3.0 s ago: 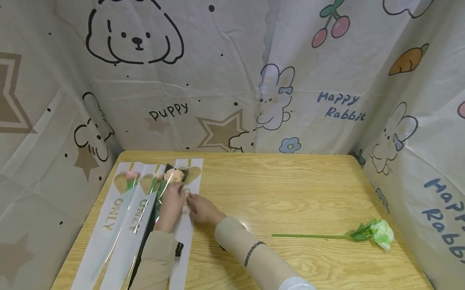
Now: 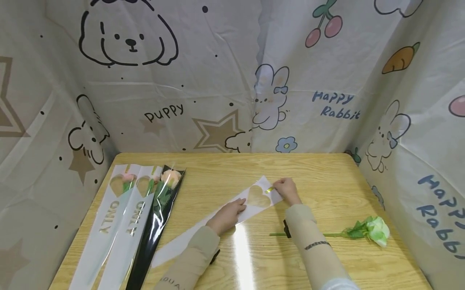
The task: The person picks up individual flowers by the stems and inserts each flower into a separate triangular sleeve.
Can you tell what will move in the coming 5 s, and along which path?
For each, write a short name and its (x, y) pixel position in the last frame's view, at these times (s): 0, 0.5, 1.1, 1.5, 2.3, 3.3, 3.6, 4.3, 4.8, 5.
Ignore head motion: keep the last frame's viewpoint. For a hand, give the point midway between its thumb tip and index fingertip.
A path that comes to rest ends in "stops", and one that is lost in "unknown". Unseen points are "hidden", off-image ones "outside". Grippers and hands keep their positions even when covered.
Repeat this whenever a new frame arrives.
left hand: (236, 208) (238, 210) (242, 205) (256, 190) (256, 190) (247, 190) stops
right hand: (269, 185) (272, 190) (271, 190) (258, 192) (259, 192) (263, 194) (262, 192) (312, 203) (326, 229) (326, 231)

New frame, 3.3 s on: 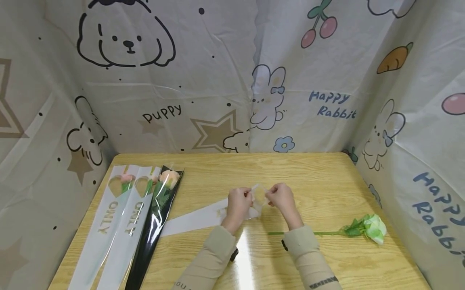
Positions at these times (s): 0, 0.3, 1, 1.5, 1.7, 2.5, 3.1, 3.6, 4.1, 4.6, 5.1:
light green rose: (341, 233) (341, 233) (341, 233) (341, 232) (341, 232) (341, 234) (344, 226) (348, 216) (350, 202) (355, 190) (348, 182)
right hand: (261, 193) (259, 191) (310, 202) (324, 227) (323, 229) (323, 230) (325, 222) (326, 210) (330, 197) (331, 186) (325, 181)

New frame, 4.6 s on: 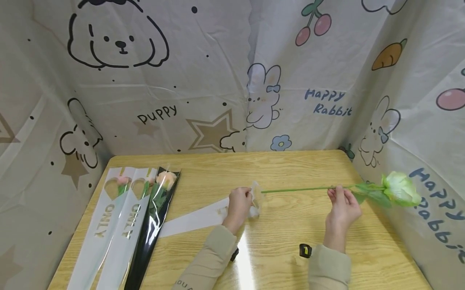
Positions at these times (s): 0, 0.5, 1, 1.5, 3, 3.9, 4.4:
white ONLY flower sleeve: (215, 214) (216, 214) (218, 215) (220, 216) (225, 218) (226, 217) (229, 216)
light green rose: (352, 188) (345, 180) (327, 174) (315, 176) (296, 177) (289, 178) (285, 179)
left hand: (245, 189) (248, 190) (254, 190) (256, 190) (265, 185) (267, 180) (266, 178)
right hand: (328, 184) (322, 179) (305, 177) (297, 178) (278, 181) (272, 183) (268, 185)

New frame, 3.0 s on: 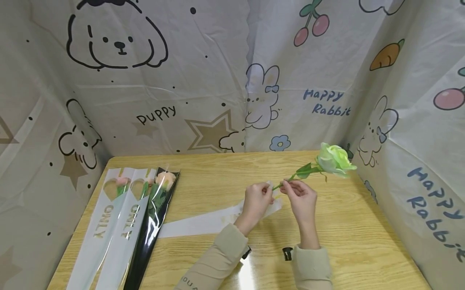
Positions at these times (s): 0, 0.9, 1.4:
light green rose: (294, 176) (288, 178) (284, 178)
right hand: (276, 180) (271, 183) (267, 185)

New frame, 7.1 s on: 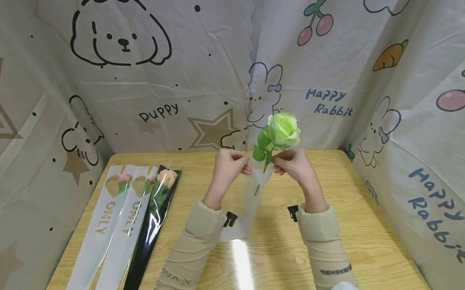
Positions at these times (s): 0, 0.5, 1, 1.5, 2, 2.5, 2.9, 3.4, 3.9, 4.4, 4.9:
white ONLY flower sleeve: (249, 211) (240, 210) (230, 211) (229, 209) (232, 209) (233, 209) (234, 209) (235, 208) (217, 202) stops
light green rose: (268, 160) (271, 164) (264, 169) (264, 174) (263, 176) (264, 176) (261, 175) (258, 177) (255, 179) (254, 180) (253, 182)
left hand: (243, 158) (242, 157) (244, 158) (245, 159) (247, 160) (247, 159) (247, 159) (248, 159) (251, 156) stops
right hand: (267, 160) (274, 152) (300, 137) (288, 144) (286, 146) (284, 151) (281, 150) (274, 151) (269, 153) stops

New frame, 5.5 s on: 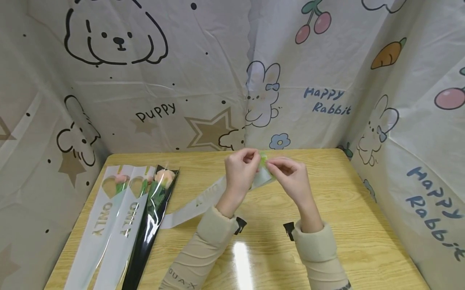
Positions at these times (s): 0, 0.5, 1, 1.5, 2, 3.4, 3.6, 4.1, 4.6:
white ONLY flower sleeve: (215, 195) (217, 192) (217, 191) (217, 191) (218, 191) (219, 190) (214, 188) (201, 197) (187, 206)
light green rose: (249, 179) (246, 179) (241, 181) (239, 181) (239, 180) (238, 177) (234, 169) (213, 166) (194, 177)
left hand: (252, 153) (254, 153) (256, 154) (256, 155) (259, 155) (219, 173) (215, 171) (197, 176) (180, 186)
right hand: (261, 163) (261, 163) (256, 167) (257, 166) (259, 190) (246, 182) (244, 174) (223, 164) (200, 179)

